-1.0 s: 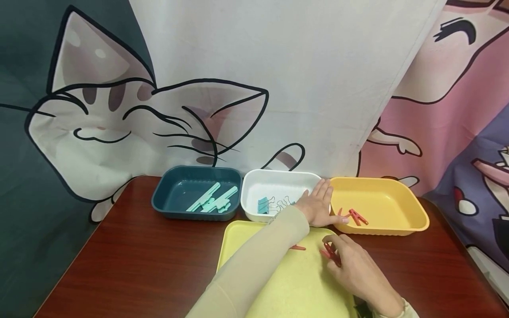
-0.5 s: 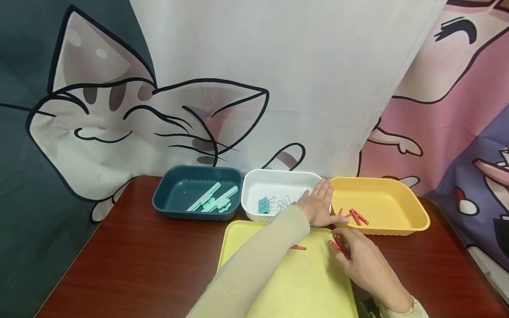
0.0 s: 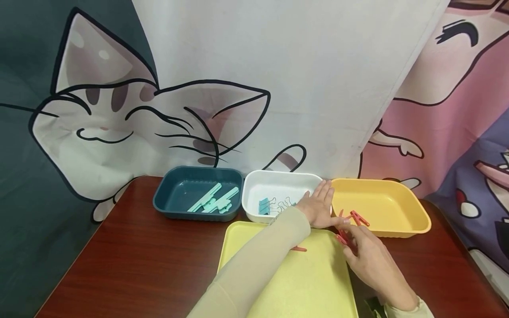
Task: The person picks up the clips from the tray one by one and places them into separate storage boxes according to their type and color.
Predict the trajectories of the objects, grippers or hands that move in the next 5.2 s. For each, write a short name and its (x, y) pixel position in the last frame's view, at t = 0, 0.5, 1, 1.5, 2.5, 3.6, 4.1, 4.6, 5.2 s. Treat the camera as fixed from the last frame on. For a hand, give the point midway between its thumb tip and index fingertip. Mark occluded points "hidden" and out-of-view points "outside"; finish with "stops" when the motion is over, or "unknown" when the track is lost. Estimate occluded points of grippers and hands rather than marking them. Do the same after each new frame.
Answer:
red clothespin: (343, 238) (350, 232) (357, 230) (365, 225) (377, 211) (370, 217) stops
right hand: (343, 239) (349, 232) (357, 228) (365, 224) (378, 211) (371, 220) (370, 221) (374, 212) (367, 213)

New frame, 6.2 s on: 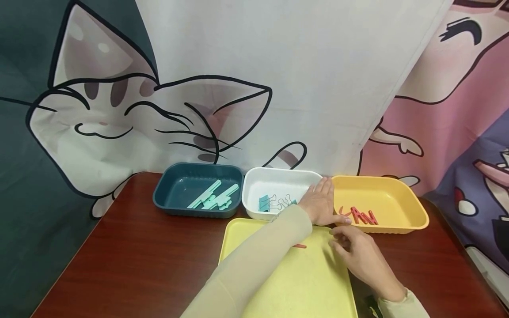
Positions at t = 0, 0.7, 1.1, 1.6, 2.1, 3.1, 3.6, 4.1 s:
red clothespin: (299, 246) (299, 246) (299, 246) (299, 246) (298, 246) (304, 246) (315, 245) (326, 243)
right hand: (332, 240) (306, 247) (302, 246) (301, 247) (298, 241) (309, 246) (321, 248) (333, 247)

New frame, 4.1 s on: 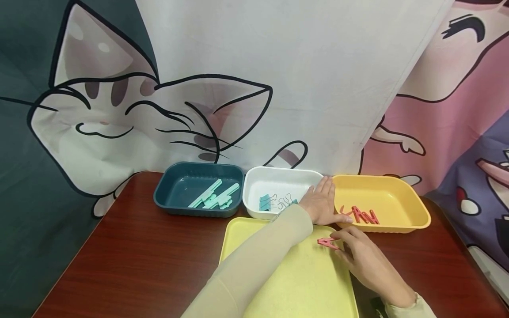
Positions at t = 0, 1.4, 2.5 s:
red clothespin: (327, 243) (369, 216) (385, 204)
right hand: (334, 247) (374, 221) (389, 210)

